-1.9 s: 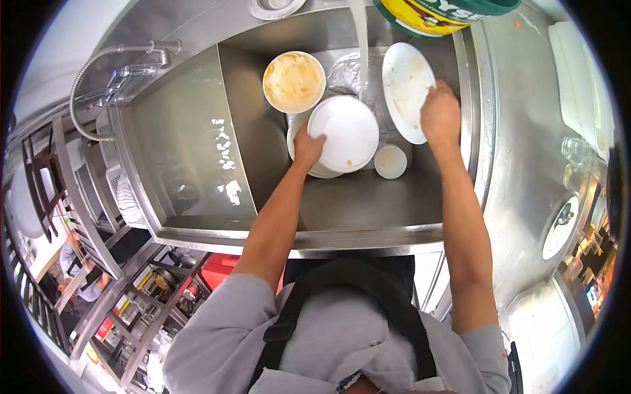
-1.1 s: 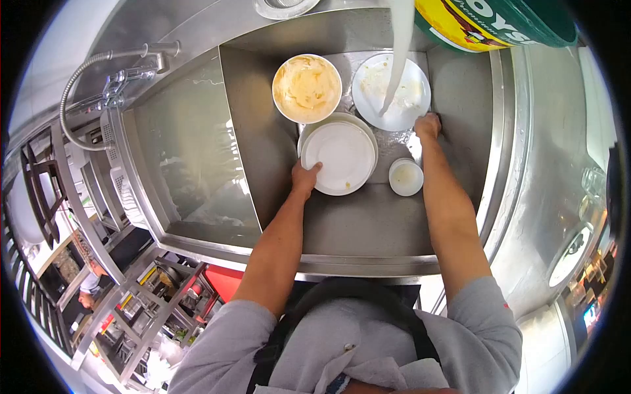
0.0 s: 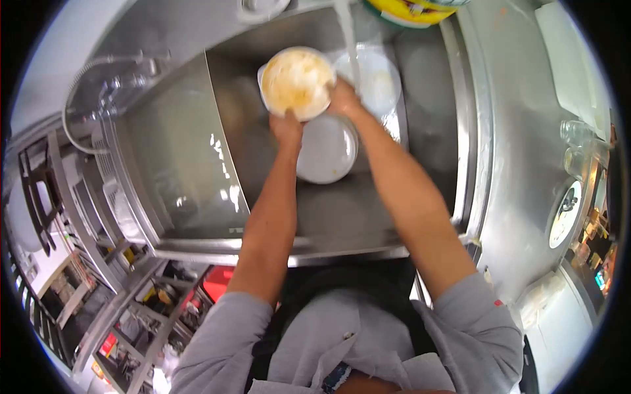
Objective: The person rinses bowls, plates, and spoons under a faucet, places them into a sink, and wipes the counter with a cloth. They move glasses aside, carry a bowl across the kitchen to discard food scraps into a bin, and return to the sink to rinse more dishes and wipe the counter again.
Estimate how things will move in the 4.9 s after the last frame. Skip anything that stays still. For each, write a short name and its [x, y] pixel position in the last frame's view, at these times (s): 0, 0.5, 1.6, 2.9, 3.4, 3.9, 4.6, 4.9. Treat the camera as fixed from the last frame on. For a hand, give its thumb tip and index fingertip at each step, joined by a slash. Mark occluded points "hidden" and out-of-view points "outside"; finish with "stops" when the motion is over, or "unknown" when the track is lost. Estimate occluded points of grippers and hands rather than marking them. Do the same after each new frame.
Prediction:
round sauce-stained bowl: [298, 84] [363, 104] [375, 112] [377, 116] [381, 127] [388, 149] stops
stack of small white bowls: [387, 161] [387, 161] [382, 160] [373, 165] [381, 146] [391, 155] stops
left hand: [293, 109]/[285, 98] [337, 103]/[334, 97] [358, 110]/[360, 91] [362, 110]/[367, 94] [364, 117]/[367, 111] [377, 135]/[383, 128] [350, 77]/[367, 79] [346, 44]/[350, 45]
right hand: [322, 85]/[327, 77] [392, 130]/[389, 120] [389, 154]/[388, 146] [372, 160]/[362, 154] [387, 141]/[384, 136] [396, 144]/[393, 137] [367, 98]/[370, 86] [516, 194]/[516, 190]

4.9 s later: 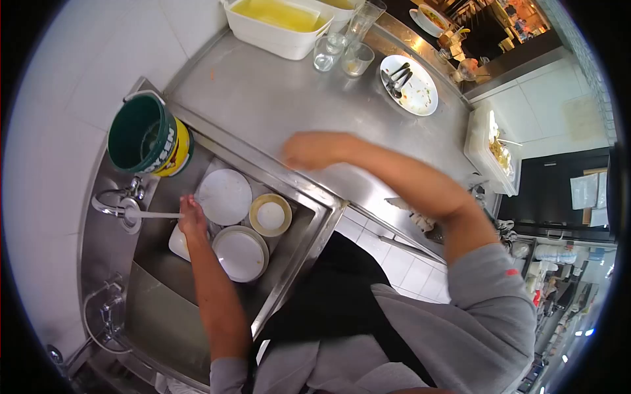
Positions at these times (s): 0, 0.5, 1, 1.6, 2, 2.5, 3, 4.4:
bunch of metal cutlery: [396, 80] [397, 88] [305, 146] [199, 206] [280, 51] outside hidden hidden
white plate with food scraps: [409, 85] [409, 85] [409, 85] [409, 85] [409, 85] [409, 85] [409, 85] [194, 219]
left hand: [180, 199]/[184, 195] [179, 216]/[182, 212] [182, 204]/[191, 196] [175, 202]/[182, 202] [178, 198]/[184, 206] [218, 239]/[218, 238] [233, 185]/[236, 191] [173, 248]/[172, 243]
right hand: [291, 168]/[295, 164] [409, 85]/[405, 80] [327, 149]/[317, 139] [189, 223]/[195, 225] [274, 74]/[278, 67] outside [421, 55]/[425, 57] [216, 200]/[211, 194]

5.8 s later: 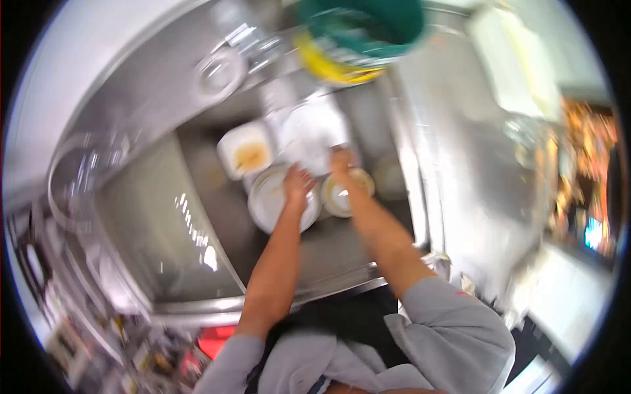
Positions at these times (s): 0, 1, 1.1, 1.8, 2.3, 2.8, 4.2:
clear glass mug with white residue: [560, 226] [560, 226] [560, 226] [553, 223] [526, 212] [525, 213] [535, 165]
long metal spoon: hidden hidden hidden hidden [533, 226] [538, 220] [582, 132]
left hand: [295, 165]/[299, 163] [300, 143]/[301, 140] [290, 159]/[291, 156] [370, 133]/[371, 134] [514, 235]/[535, 198] [517, 231]/[532, 193] [533, 189]/[541, 145]
right hand: [325, 151]/[326, 154] [541, 199]/[546, 195] [554, 213]/[559, 217] [550, 226]/[549, 234] [518, 233]/[523, 235] [551, 231]/[545, 225] [596, 157]/[589, 150]

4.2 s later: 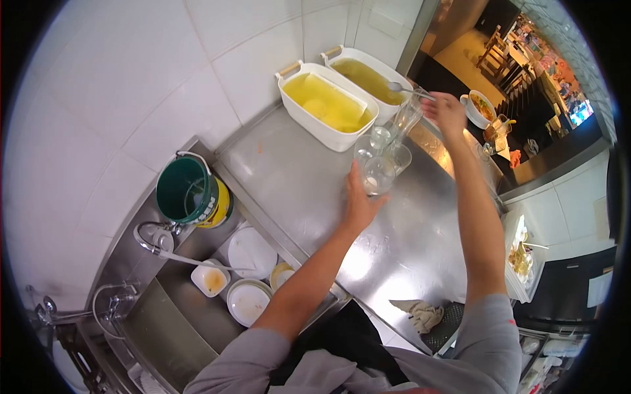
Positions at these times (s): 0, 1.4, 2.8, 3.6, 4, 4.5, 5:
short clear drinking glass: [489, 149] [451, 162] [414, 148] stops
glass mug for iced tea: [496, 129] [496, 129] [498, 129] [470, 157] [433, 208] [435, 206] [440, 208]
lemon slice: [512, 121] [512, 121] [512, 121] [486, 139] [453, 191] stops
white drinking straw: hidden hidden hidden [483, 154] [439, 217] [510, 175] [482, 190]
left hand: [387, 196]/[356, 162] [358, 216]/[348, 193] [363, 215]/[354, 197] [354, 214]/[352, 201] [405, 247]/[402, 221] [441, 223]/[434, 194] [446, 227]/[445, 199]
right hand: [438, 93]/[429, 96] [459, 159]/[459, 158] [496, 129]/[508, 136] [476, 160]/[482, 164] [436, 222]/[444, 215] [508, 174]/[497, 170] [476, 205]/[476, 191]

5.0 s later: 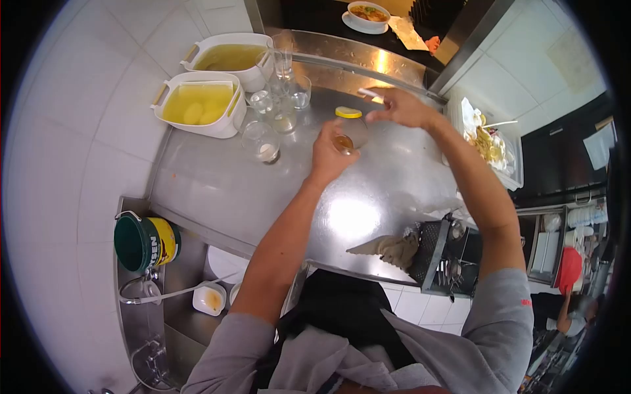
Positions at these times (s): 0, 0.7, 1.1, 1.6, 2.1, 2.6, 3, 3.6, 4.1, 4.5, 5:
glass mug for iced tea: [347, 136] [327, 165] [255, 259] [219, 290] [201, 285] [195, 295] [203, 282] [216, 173] [222, 154] stops
lemon slice: [348, 112] [343, 143] [357, 150] hidden hidden hidden hidden hidden hidden hidden hidden
white drinking straw: [372, 95] [410, 106] hidden hidden hidden hidden hidden hidden hidden hidden hidden
rectangular white plate: [408, 33] [408, 33] [408, 33] [408, 33] [408, 33] [408, 33] [408, 33] [408, 33] [408, 33] [403, 31] [400, 48]
used paper liner: [406, 31] [406, 31] [406, 31] [406, 31] [406, 31] [406, 31] [406, 31] [406, 31] [406, 31] [403, 30] [399, 44]
left hand: [357, 153]/[341, 125] [342, 181]/[319, 153] [282, 264]/[251, 242] [221, 284]/[209, 285] [200, 279]/[190, 286] [181, 302]/[182, 297] [188, 281]/[195, 267] [230, 182]/[208, 159] [225, 191]/[203, 182] [225, 193]/[215, 184] [227, 192]/[217, 185]
right hand: [372, 115]/[366, 99] [415, 115]/[404, 99] [361, 153]/[357, 142] [409, 115]/[406, 93] [229, 307]/[224, 296] [186, 283]/[194, 278] [202, 297]/[194, 273] [279, 176]/[281, 167] [380, 52]/[382, 53] [403, 45]/[404, 44] [390, 57]/[392, 58]

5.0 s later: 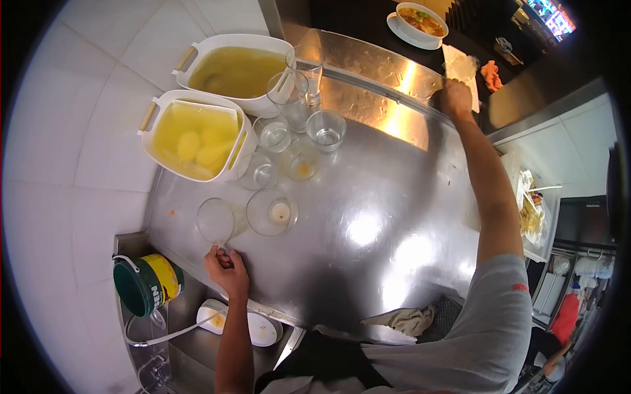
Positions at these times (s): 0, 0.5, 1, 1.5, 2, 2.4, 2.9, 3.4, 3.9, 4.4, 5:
rectangular white plate: [460, 79] [424, 148] [380, 223] [385, 221] [405, 218] [398, 227] [384, 220] [152, 94] [154, 91] [160, 105] [190, 110]
used paper liner: [459, 72] [425, 138] [380, 212] [540, 159] hidden hidden hidden hidden hidden hidden hidden
left hand: [232, 253]/[220, 245] [231, 260]/[218, 252] [336, 267]/[330, 256] [362, 249]/[357, 248] [376, 248]/[375, 243] [366, 256]/[364, 248] [354, 266]/[352, 256] [175, 238]/[184, 220] [194, 129]/[193, 110] [187, 144]/[187, 126] [192, 144]/[181, 120]
right hand: [447, 88]/[448, 89] [403, 178]/[404, 171] [367, 234]/[370, 213] [538, 162]/[538, 154] [515, 174]/[514, 169] [479, 301]/[476, 290] [506, 203]/[473, 191] [163, 91]/[172, 68] [174, 90]/[175, 82] [185, 103]/[183, 96] [199, 87]/[204, 86]

